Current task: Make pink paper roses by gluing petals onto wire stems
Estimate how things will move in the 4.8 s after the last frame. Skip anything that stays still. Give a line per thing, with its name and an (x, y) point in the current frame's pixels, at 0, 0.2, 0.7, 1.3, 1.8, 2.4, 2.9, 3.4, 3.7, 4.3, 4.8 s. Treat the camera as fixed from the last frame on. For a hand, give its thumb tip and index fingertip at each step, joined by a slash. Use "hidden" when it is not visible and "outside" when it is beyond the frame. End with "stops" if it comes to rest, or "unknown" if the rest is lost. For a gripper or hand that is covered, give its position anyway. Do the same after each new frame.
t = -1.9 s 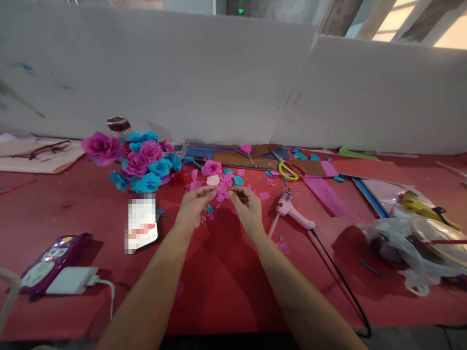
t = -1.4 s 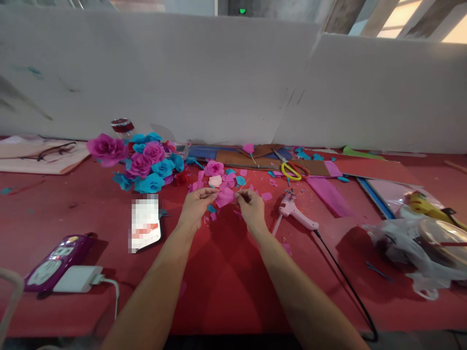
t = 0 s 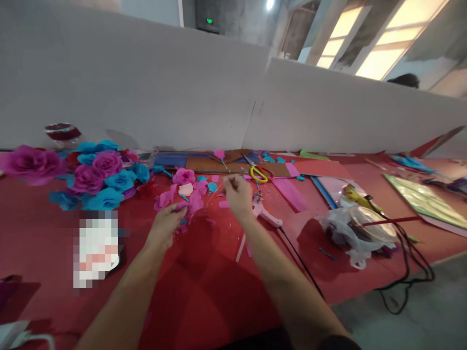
pink paper petal: (195, 202) (189, 207) (198, 211) (212, 217) (209, 214) (212, 221) (210, 218) (177, 212) (164, 199) (190, 202) (209, 224)
thin wire stem: (217, 190) (216, 192) (213, 196) (209, 202) stops
right hand: (227, 178)/(222, 181) (253, 168)/(252, 168) (225, 199)/(228, 195) (215, 210)/(220, 210) (217, 211)/(216, 212) (270, 220)/(267, 208) (268, 215)/(264, 204) (219, 208)/(214, 211) (211, 193)/(207, 191) (201, 198)/(195, 201) (217, 222)/(217, 217)

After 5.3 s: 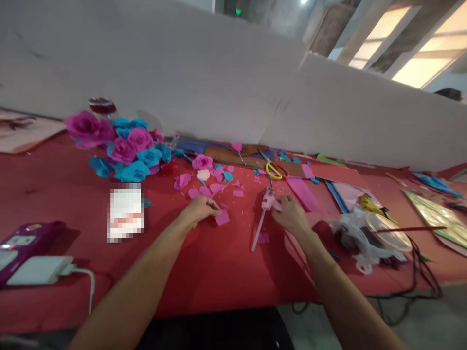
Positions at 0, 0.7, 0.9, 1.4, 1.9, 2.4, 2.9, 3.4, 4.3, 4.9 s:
pink hot glue gun: (272, 202) (247, 228) (243, 226) (247, 223) (256, 217) (272, 211) (290, 204) stops
pink paper petal: (222, 218) (220, 220) (220, 219) (219, 219) (220, 220) (221, 204) (221, 208) (249, 157) (240, 183) (241, 182)
thin wire stem: (223, 188) (223, 188) (223, 188) (223, 188) (223, 188) (217, 188) (211, 187) (203, 187) (216, 195) (214, 196)
left hand: (222, 215)/(222, 214) (220, 216)/(218, 217) (219, 216)/(218, 217) (217, 219)/(219, 217) (217, 218)/(218, 216) (218, 201)/(220, 198) (219, 203)/(217, 190) (213, 183)/(215, 189) (223, 192)/(226, 192) (224, 193)/(226, 192)
right hand: (278, 212)/(278, 204) (248, 237)/(248, 245) (244, 236)/(246, 247) (247, 233)/(242, 236) (256, 224)/(252, 224) (250, 202)/(244, 196) (226, 203)/(219, 201) (256, 159)/(253, 161) (249, 182)/(248, 186) (252, 181)/(250, 184)

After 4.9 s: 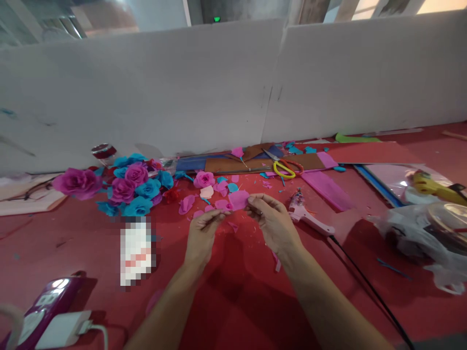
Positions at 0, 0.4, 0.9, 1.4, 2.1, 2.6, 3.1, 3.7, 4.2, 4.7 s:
pink paper petal: (238, 200) (240, 200) (240, 204) (236, 212) (237, 211) (236, 212) (236, 210) (234, 207) (238, 206) (234, 205)
left hand: (225, 214)/(227, 212) (227, 215)/(230, 217) (227, 215)/(230, 219) (227, 216)/(231, 223) (228, 215)/(229, 216) (230, 217)/(232, 213) (226, 215)/(227, 211) stops
right hand: (250, 198)/(250, 201) (250, 199)/(251, 201) (249, 202)/(250, 205) (246, 208)/(246, 211) (245, 208)/(248, 213) (244, 205)/(245, 209) (244, 206)/(244, 208) (246, 202)/(245, 205) (235, 213)/(233, 217) (231, 214)/(230, 214)

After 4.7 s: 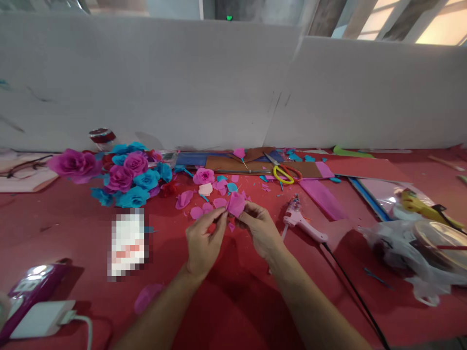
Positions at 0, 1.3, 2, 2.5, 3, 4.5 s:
pink paper petal: (236, 204) (223, 203) (229, 201) (234, 203) (231, 202) (236, 204)
left hand: (225, 217)/(226, 209) (220, 211)/(213, 201) (223, 210)/(223, 209) (228, 211)/(229, 211) (229, 213)/(232, 210) (227, 218)/(230, 214)
right hand: (233, 212)/(231, 212) (217, 225)/(215, 224) (225, 221)/(223, 220) (234, 210)/(230, 207) (232, 212)/(231, 206) (233, 213)/(230, 212)

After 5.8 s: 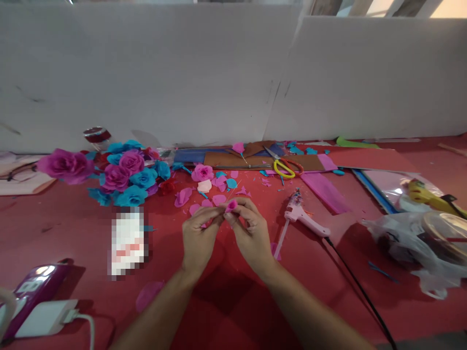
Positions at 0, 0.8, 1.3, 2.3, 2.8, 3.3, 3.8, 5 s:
pink paper petal: (231, 206) (236, 205) (242, 194) (247, 192) (249, 193) (241, 191) stops
thin wire stem: hidden hidden (233, 229) (242, 218) (242, 219) (237, 217) stops
left hand: (222, 215)/(227, 211) (227, 217)/(233, 215) (235, 223)/(241, 218) (241, 244)/(247, 221) (237, 244)/(250, 224) (240, 239)/(248, 227) (240, 240)/(249, 225) (242, 230)/(247, 225)
right hand: (228, 214)/(223, 212) (231, 211)/(228, 213) (236, 202)/(237, 207) (241, 200)/(246, 207) (240, 205)/(249, 209) (237, 203)/(237, 206) (237, 202)/(237, 204) (236, 203)/(237, 212)

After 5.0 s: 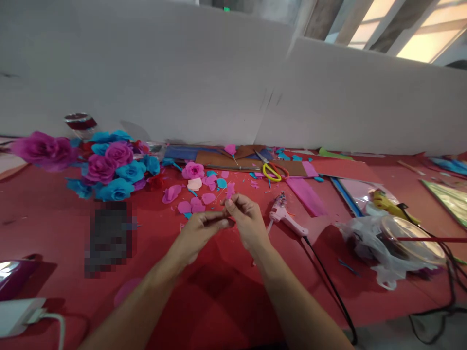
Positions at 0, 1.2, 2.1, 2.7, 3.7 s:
pink paper petal: (230, 192) (229, 211) (227, 195) (231, 194) (221, 192)
left hand: (229, 226)/(234, 222) (216, 215)/(225, 214) (224, 218)/(229, 216) (226, 219)/(230, 218) (223, 213)/(225, 213)
right hand: (226, 201)/(226, 209) (221, 212)/(219, 216) (225, 206)/(223, 209) (226, 204)/(221, 207) (222, 204)/(219, 203)

